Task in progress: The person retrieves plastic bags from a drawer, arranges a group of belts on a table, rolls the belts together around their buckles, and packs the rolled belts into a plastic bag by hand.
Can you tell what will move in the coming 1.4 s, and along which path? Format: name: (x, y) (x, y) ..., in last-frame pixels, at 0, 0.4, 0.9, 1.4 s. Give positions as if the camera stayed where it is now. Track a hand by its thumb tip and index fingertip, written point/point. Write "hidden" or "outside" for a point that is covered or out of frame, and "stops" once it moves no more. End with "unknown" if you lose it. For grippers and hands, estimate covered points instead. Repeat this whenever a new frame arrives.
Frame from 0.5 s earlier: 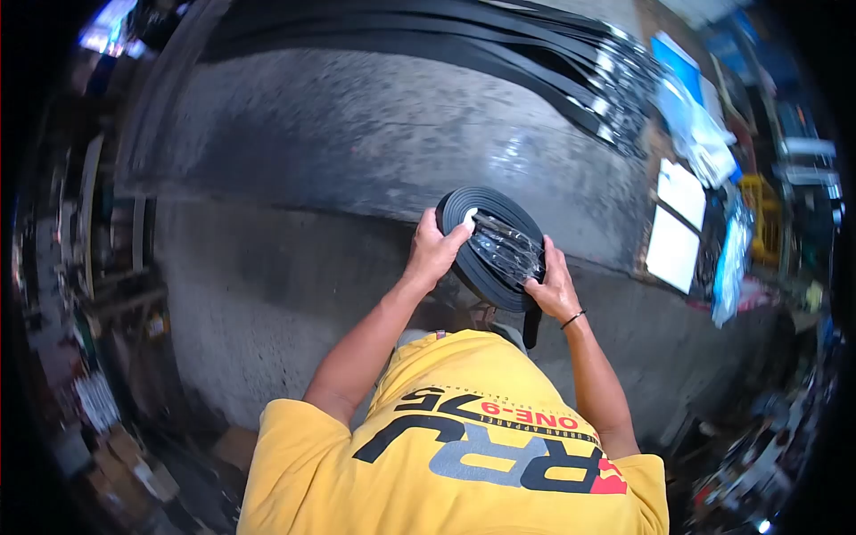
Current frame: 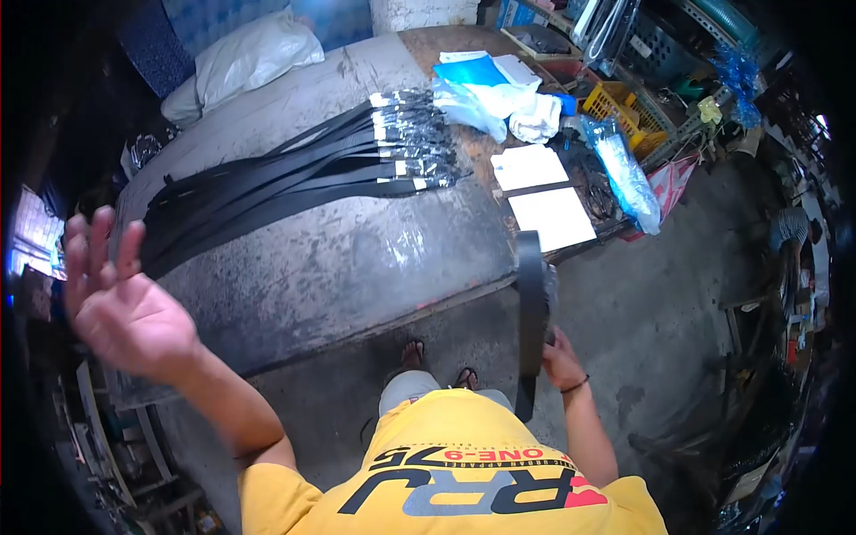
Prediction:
coiled bundle of black belts: (532, 310) (578, 283) (590, 238) (547, 189)
clear plastic bag: (472, 107) (472, 107) (487, 104) (526, 110)
left hand: (89, 295)/(76, 235) (427, 127)/(426, 97) (481, 111)/(481, 104) (518, 131)/(514, 119)
right hand: (531, 345)/(529, 319) (566, 314)/(559, 303) (592, 260)/(585, 255) (561, 224)/(545, 211)

